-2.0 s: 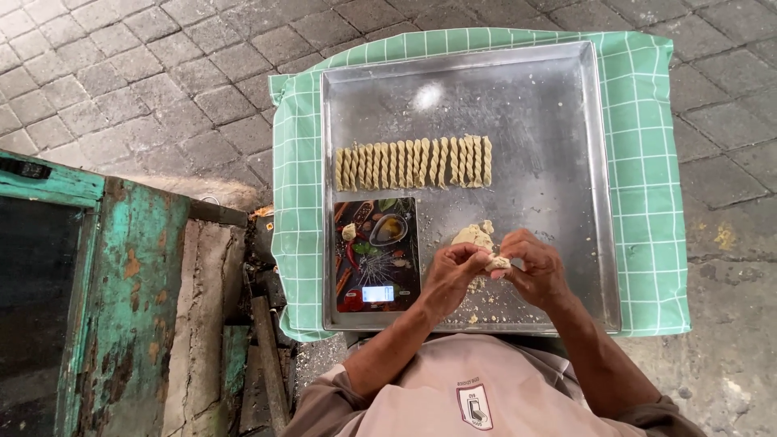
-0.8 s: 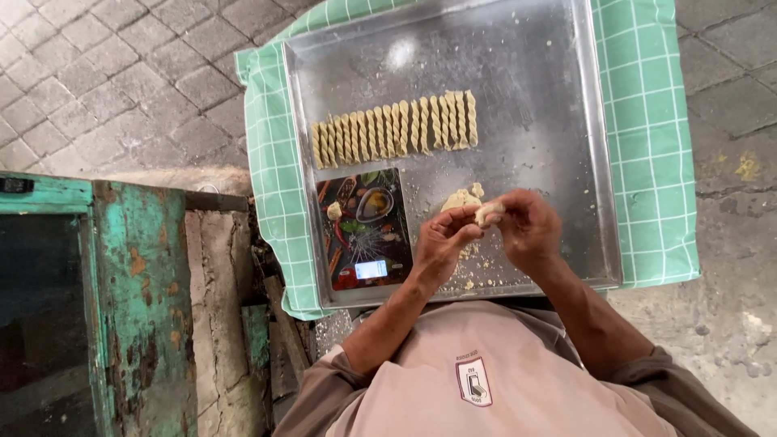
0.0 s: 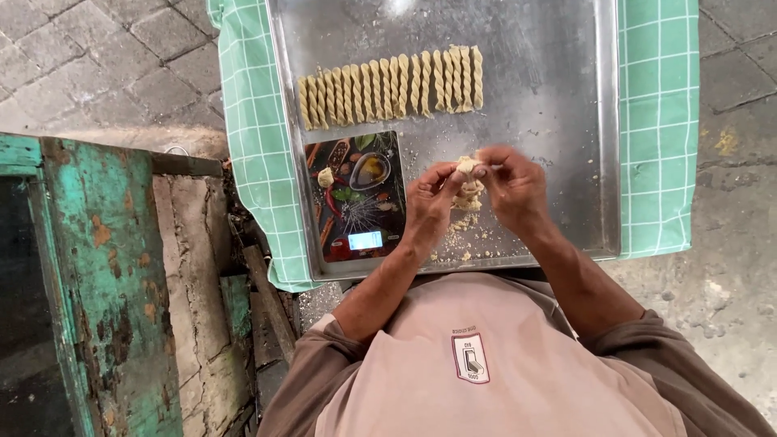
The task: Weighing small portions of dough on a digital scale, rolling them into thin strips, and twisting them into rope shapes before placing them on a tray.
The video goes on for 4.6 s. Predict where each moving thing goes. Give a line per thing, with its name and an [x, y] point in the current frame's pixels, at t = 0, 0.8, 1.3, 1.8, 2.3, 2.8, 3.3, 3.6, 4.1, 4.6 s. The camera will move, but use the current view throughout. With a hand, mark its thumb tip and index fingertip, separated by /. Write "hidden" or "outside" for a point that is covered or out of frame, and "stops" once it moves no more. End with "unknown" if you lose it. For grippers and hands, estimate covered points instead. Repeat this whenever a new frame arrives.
small pale dough piece: [467, 166] [476, 179] [483, 178] [492, 182] [480, 192] [473, 176] [473, 190] [479, 180] [486, 184] [480, 179]
left hand: [464, 175]/[467, 172] [477, 184]/[480, 163] [472, 180]/[479, 167] [483, 184]/[487, 178] [476, 190]/[481, 175] [464, 179]/[465, 169] [465, 183]/[477, 196] [473, 181]/[477, 200] [476, 180]/[480, 181] [473, 177]/[476, 174]
right hand: [474, 166]/[476, 163] [487, 172]/[484, 170] [482, 184]/[489, 172] [488, 186]/[490, 177] [484, 187]/[486, 190] [479, 179]/[481, 159] [473, 187]/[475, 181] [487, 181]/[491, 174] [485, 183]/[485, 185] [480, 182]/[481, 174]

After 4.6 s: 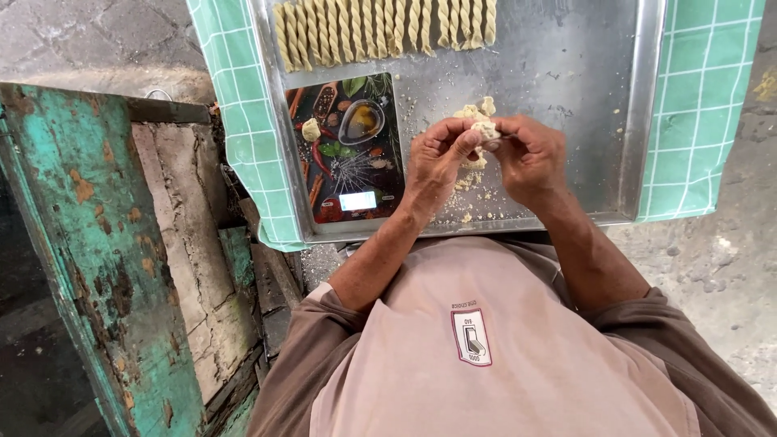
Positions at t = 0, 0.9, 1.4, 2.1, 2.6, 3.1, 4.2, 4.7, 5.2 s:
small pale dough piece: [486, 132] [475, 128] [482, 136] [488, 135] [485, 122] [475, 135] [479, 143] [483, 148] [486, 147]
left hand: [477, 131]/[481, 127] [464, 133]/[469, 130] [473, 132]/[481, 131] [478, 126]/[485, 124] [476, 132]/[481, 124] [459, 132]/[465, 109] [466, 142]/[470, 130] [467, 147]/[484, 149] [478, 167]/[478, 140]
right hand: [485, 136]/[487, 125] [470, 141]/[479, 119] [475, 138]/[484, 126] [488, 144]/[499, 108] [490, 124]/[490, 122] [477, 133]/[479, 130] [482, 146]/[482, 135] [477, 152]/[492, 143] [497, 155]/[496, 133]

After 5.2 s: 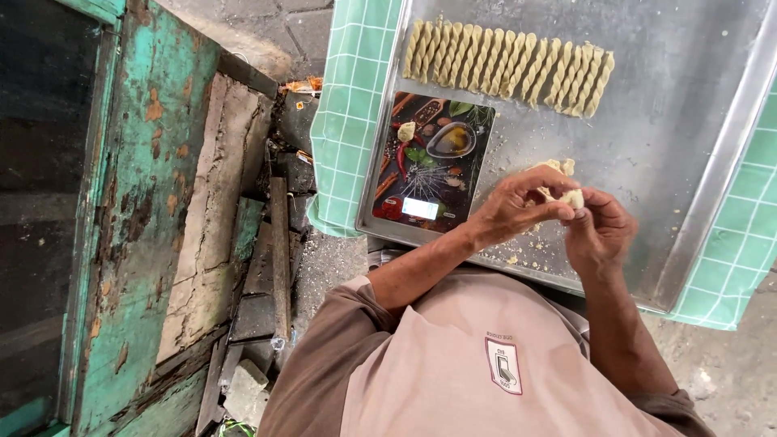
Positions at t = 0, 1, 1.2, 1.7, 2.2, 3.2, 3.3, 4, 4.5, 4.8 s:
small pale dough piece: [572, 199] [573, 194] [572, 192] [576, 201] [583, 192] [570, 182] [565, 185] [565, 177] [576, 182] [572, 178]
left hand: [567, 212]/[576, 189] [569, 200]/[574, 191] [568, 198]/[569, 191] [568, 197]/[573, 190] [571, 195]/[577, 191] [569, 185]/[574, 161] [566, 181]/[572, 168] [560, 173]/[565, 158] [572, 183]/[577, 164] [569, 181]/[576, 165]
right hand: [574, 210]/[576, 192] [589, 196]/[584, 188] [570, 198]/[575, 182] [579, 214]/[593, 176] [586, 202]/[594, 187] [585, 176]/[581, 176] [573, 181]/[572, 177] [555, 182]/[569, 167] [595, 176]/[591, 175] [574, 183]/[574, 169]

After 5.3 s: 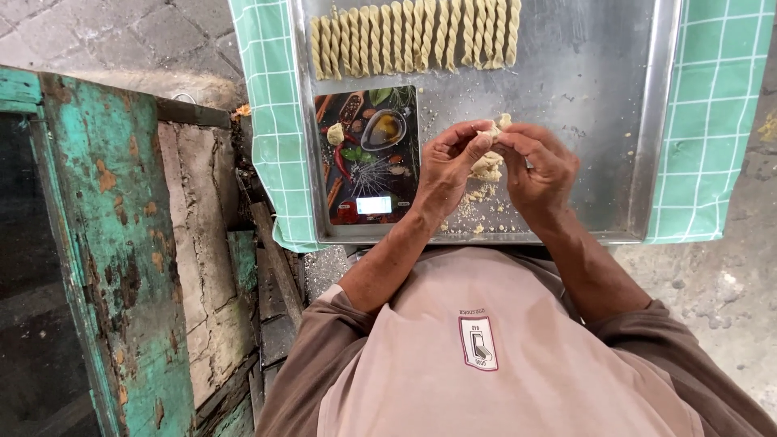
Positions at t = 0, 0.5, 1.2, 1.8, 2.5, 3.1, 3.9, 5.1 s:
small pale dough piece: [492, 131] [504, 142] [502, 135] [506, 144] [500, 158] [487, 164] [486, 170] [516, 157]
left hand: [487, 141]/[488, 123] [495, 138]/[505, 125] [493, 142]/[494, 126] [491, 150]/[500, 133] [489, 169]/[497, 145] [456, 166]/[467, 185] [468, 169]/[476, 178] [507, 160]/[515, 160]
right hand: [497, 138]/[501, 138] [494, 156]/[512, 130] [502, 144]/[508, 121] [518, 138]/[517, 126] [510, 158]/[515, 142] [492, 177]/[500, 156] [494, 166]/[491, 161] [513, 159]/[533, 158]

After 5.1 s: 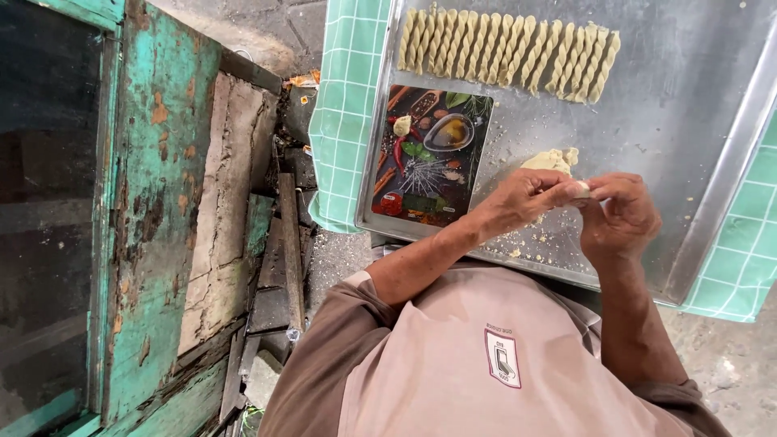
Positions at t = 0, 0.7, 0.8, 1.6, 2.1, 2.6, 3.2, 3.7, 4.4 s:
left hand: [574, 191]/[578, 194] [563, 182]/[570, 188] [568, 181]/[570, 196] [586, 182]/[580, 192] [582, 178]/[586, 171] [580, 175]/[585, 182] [589, 177]/[593, 167] [581, 173]/[584, 175] [595, 197]/[604, 181]
right hand: [574, 191]/[596, 196] [591, 186]/[591, 177] [587, 196]/[587, 175] [580, 192]/[594, 170] [599, 178]/[600, 170] [581, 186]/[582, 187] [591, 181]/[592, 176] [589, 182]/[595, 172] [608, 191]/[621, 179]

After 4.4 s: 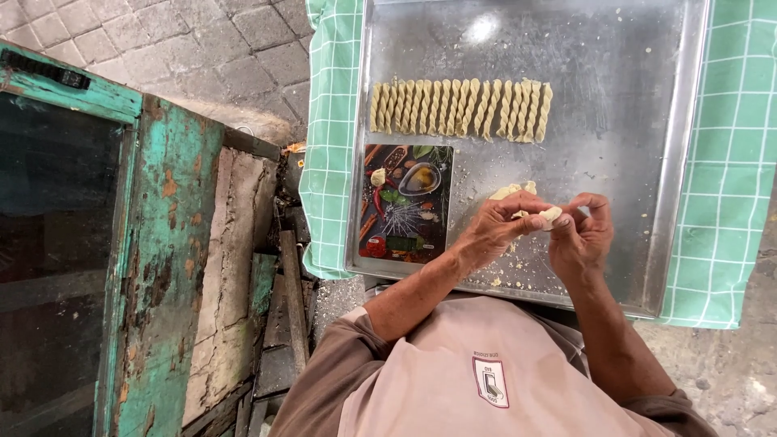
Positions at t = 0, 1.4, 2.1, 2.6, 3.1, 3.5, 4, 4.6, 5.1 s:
small pale dough piece: [548, 216] [532, 205] [537, 218] [536, 210] [532, 214] [529, 209] [519, 201] [517, 211] [523, 213]
left hand: [545, 223]/[551, 208] [522, 199]/[526, 199] [531, 204]/[536, 218] [526, 200]/[532, 197] [523, 207]/[531, 212] [519, 206]/[524, 217] [513, 206]/[517, 200] [509, 210]/[517, 214] [515, 217]/[525, 213]
right hand: [565, 217]/[576, 205] [546, 203]/[547, 199] [534, 221]/[541, 212] [536, 213]/[540, 197] [535, 214]/[536, 208] [526, 214]/[540, 197] [524, 205]/[532, 199] [517, 221]/[524, 207] [527, 219]/[544, 212]

